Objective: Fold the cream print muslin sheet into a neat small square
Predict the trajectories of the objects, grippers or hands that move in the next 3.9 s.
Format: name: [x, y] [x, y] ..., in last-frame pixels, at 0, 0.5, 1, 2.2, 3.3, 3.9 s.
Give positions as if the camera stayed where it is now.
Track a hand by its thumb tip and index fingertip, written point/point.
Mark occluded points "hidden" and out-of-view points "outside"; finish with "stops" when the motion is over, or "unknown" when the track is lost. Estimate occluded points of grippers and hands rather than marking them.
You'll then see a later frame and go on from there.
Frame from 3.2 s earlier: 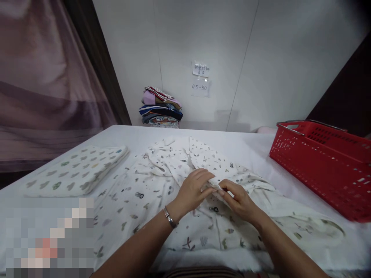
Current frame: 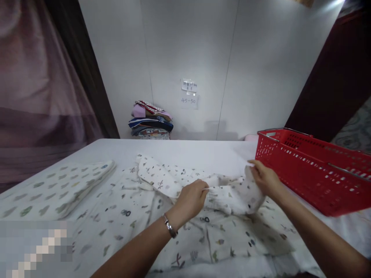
cream muslin sheet with small mixed print: [194, 224] [182, 228] [180, 223] [183, 222] [188, 227] [183, 236]
left hand: [207, 189]/[209, 192] [209, 199]/[211, 194] [165, 198]/[167, 193] [164, 168]/[168, 167] [186, 192]/[191, 188] [131, 190]/[140, 184]
right hand: [251, 170]/[247, 165] [219, 200]/[220, 206] [224, 193]/[227, 200] [234, 172]/[238, 175] [206, 191]/[212, 197] [212, 198]/[217, 203]

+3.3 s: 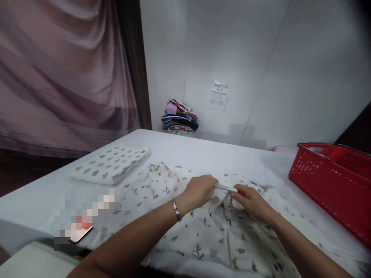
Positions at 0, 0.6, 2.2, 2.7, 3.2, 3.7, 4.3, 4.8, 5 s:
cream muslin sheet with small mixed print: [212, 220] [207, 227] [205, 218] [200, 220] [200, 221] [202, 220] [200, 217] [198, 220] [196, 220]
left hand: [212, 188]/[217, 185] [165, 174]/[172, 171] [147, 211]/[158, 209] [148, 212]/[152, 209] [137, 213]/[140, 215] [139, 225]/[144, 222] [134, 214]/[140, 209] [134, 169]/[140, 165] [137, 176]/[142, 173]
right hand: [232, 192]/[237, 199] [238, 200]/[242, 207] [242, 197]/[244, 199] [242, 202]/[241, 202] [242, 206]/[241, 207] [242, 206]/[241, 208] [242, 204]/[242, 207] [241, 196]/[246, 202] [240, 193]/[246, 198]

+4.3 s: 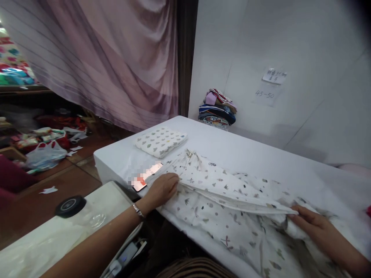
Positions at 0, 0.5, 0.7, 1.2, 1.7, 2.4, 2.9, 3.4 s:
left hand: [177, 184]/[180, 182] [181, 148]/[185, 146] [181, 154]/[184, 154] [186, 167]/[189, 168] [226, 187]/[225, 185] [222, 179]/[220, 182] [221, 181]/[219, 183] [221, 186]/[220, 181]
right hand: [288, 217]/[287, 219] [290, 208]/[295, 216] [289, 204]/[296, 213] [273, 199]/[283, 204] [275, 201]/[284, 207] [275, 202]/[283, 208] [275, 203]/[282, 209] [278, 205]/[285, 211]

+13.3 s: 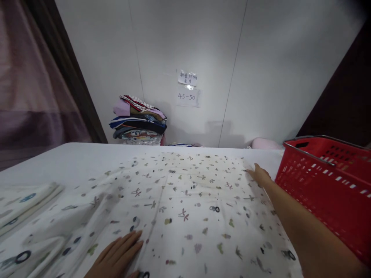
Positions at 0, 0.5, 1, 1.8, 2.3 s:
cream muslin sheet with small mixed print: [183, 212] [173, 233] [151, 244] [147, 262] [150, 268]
right hand: [247, 169]/[254, 164] [279, 222]/[284, 207] outside outside outside

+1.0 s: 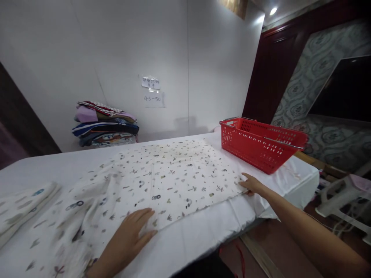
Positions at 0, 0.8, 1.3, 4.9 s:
cream muslin sheet with small mixed print: [157, 181] [157, 187] [159, 191] [159, 182]
left hand: [151, 230]/[153, 211] [126, 237]/[144, 229] [127, 257]/[145, 244] unknown
right hand: [239, 182]/[242, 173] [248, 186]/[243, 178] [247, 190]/[242, 188] [193, 146]/[197, 143]

